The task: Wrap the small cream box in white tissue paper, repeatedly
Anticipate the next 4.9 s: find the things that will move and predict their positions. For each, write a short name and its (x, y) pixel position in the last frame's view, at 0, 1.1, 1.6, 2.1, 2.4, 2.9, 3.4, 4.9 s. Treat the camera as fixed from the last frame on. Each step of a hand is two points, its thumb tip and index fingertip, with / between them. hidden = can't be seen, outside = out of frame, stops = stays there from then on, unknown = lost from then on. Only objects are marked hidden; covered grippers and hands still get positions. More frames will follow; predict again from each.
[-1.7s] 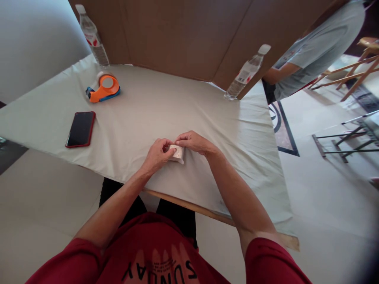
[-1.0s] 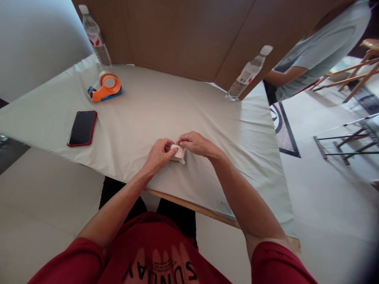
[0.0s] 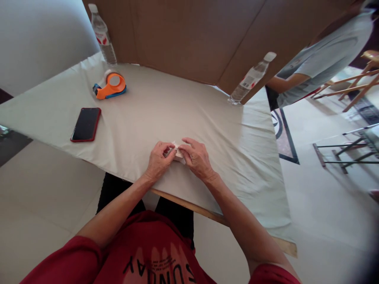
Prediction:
small cream box: (178, 152) (179, 151) (179, 151) (178, 143) (179, 145) (178, 144) (179, 144) (178, 152)
white tissue paper: (178, 152) (179, 152) (179, 151) (178, 143) stops
left hand: (174, 151)/(175, 147) (172, 150)/(172, 145) (175, 154)/(174, 145) (173, 140)/(172, 136) (173, 142)/(172, 138) (174, 144)/(173, 139) (174, 144)/(173, 139) (172, 140)/(178, 134)
right hand: (182, 150)/(178, 148) (186, 147)/(183, 142) (180, 160)/(181, 138) (181, 148)/(182, 133) (180, 140)/(178, 140) (180, 141)/(178, 139) (184, 131)/(181, 134) (176, 137)/(183, 135)

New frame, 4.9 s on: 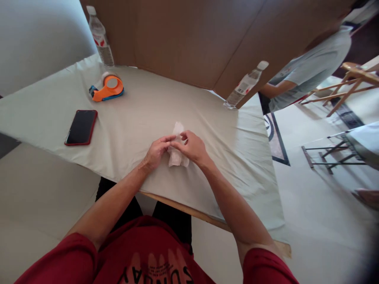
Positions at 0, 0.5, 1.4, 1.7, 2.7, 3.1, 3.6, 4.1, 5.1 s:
small cream box: (176, 156) (177, 155) (179, 154) (178, 150) (206, 148) (218, 158) (221, 160) stops
left hand: (170, 144)/(176, 138) (166, 140)/(169, 135) (162, 133)/(163, 131) (165, 130)/(166, 122) (176, 170)/(175, 145) (177, 170)/(178, 146) (153, 187)/(156, 171) (117, 181)/(115, 176) (173, 161)/(177, 150)
right hand: (174, 141)/(181, 139) (196, 134)/(194, 140) (200, 136)/(198, 140) (201, 138)/(199, 133) (202, 154)/(206, 145) (205, 152)/(203, 143) (179, 150)/(177, 142) (179, 149)/(178, 141) (180, 147)/(179, 139)

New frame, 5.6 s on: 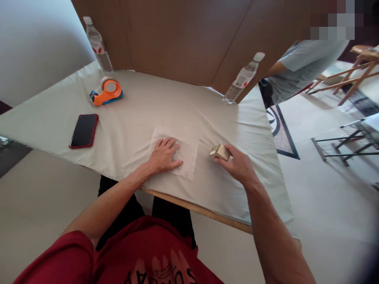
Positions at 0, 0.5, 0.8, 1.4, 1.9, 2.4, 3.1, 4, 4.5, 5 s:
small cream box: (221, 153) (183, 142) (178, 144) (175, 147) (174, 146) (174, 146) (173, 146) (176, 145) (175, 150) (172, 150)
white tissue paper: (174, 151) (174, 151) (174, 151) (174, 151) (174, 151) (176, 144) (177, 140) (178, 137) (179, 140) (174, 143)
left hand: (180, 162)/(179, 147) (168, 160)/(170, 146) (166, 162)/(166, 141) (166, 163)/(166, 143) (156, 166)/(161, 150) (161, 162)/(164, 163) (168, 152)/(169, 153) (172, 145)/(169, 147) (171, 148)/(171, 144) (167, 146)/(169, 140)
right hand: (214, 158)/(217, 149) (179, 147)/(181, 142) (174, 151)/(174, 142) (171, 153)/(175, 148) (170, 154)/(173, 144) (177, 138)/(176, 127) (178, 151)/(173, 142) (180, 146)/(183, 148) (186, 146)/(186, 148) (176, 154)/(175, 150)

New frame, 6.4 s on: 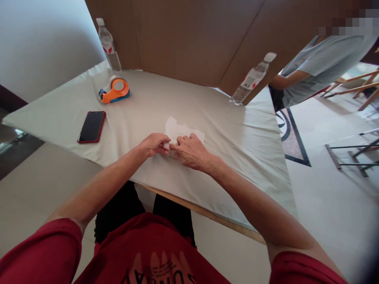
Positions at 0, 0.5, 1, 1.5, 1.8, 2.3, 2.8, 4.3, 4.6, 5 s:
small cream box: (172, 149) (176, 149) (181, 152) (183, 154) (187, 155) (189, 156) (188, 157) (185, 150) stops
white tissue paper: (181, 137) (184, 138) (188, 146) (189, 143) (189, 144) (188, 143) (187, 144) (185, 144) stops
left hand: (172, 141)/(168, 140) (173, 142)/(172, 142) (170, 149)/(179, 151) (177, 153)/(179, 152) (180, 155)/(181, 152) (180, 157)/(186, 157) (180, 157)/(188, 155) (184, 155)/(186, 153) stops
right hand: (176, 152)/(173, 149) (177, 152)/(176, 145) (201, 160)/(207, 153) (191, 151)/(200, 136) (193, 151)/(204, 138) (191, 153)/(197, 138) (190, 149)/(192, 139) (183, 141)/(188, 141) (183, 139)/(185, 140) (183, 139)/(183, 138)

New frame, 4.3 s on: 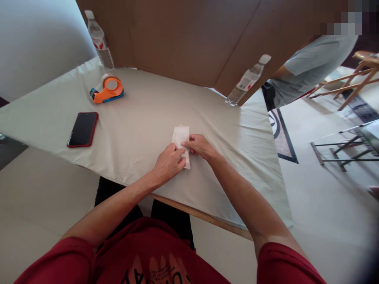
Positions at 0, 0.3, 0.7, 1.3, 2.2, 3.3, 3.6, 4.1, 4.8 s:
small cream box: (182, 152) (181, 151) (181, 151) (182, 158) stops
white tissue paper: (182, 146) (180, 145) (180, 145) (182, 154) (183, 157) (179, 157) stops
left hand: (181, 158)/(184, 155) (180, 157)/(182, 154) (180, 157)/(181, 154) (180, 157)/(176, 140) (177, 160)/(179, 153) (178, 154)/(172, 134) (180, 154)/(174, 135) (180, 155)/(177, 135) (181, 153)/(179, 136)
right hand: (179, 143)/(185, 143) (180, 141)/(182, 142) (180, 141)/(180, 140) (183, 153)/(179, 153) (185, 160)/(180, 153) (181, 152)/(178, 150) (183, 150)/(180, 147) (187, 146)/(184, 147) (181, 147)/(179, 150)

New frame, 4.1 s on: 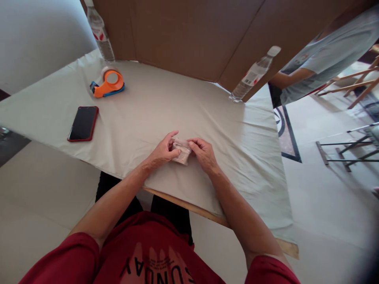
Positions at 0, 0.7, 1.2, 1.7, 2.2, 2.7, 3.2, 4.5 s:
right hand: (188, 142)/(185, 143) (182, 143)/(181, 147) (183, 143)/(183, 147) (185, 148)/(179, 147) (182, 147)/(179, 148) (184, 153)/(185, 137) (179, 156)/(182, 143) (178, 158)/(180, 143)

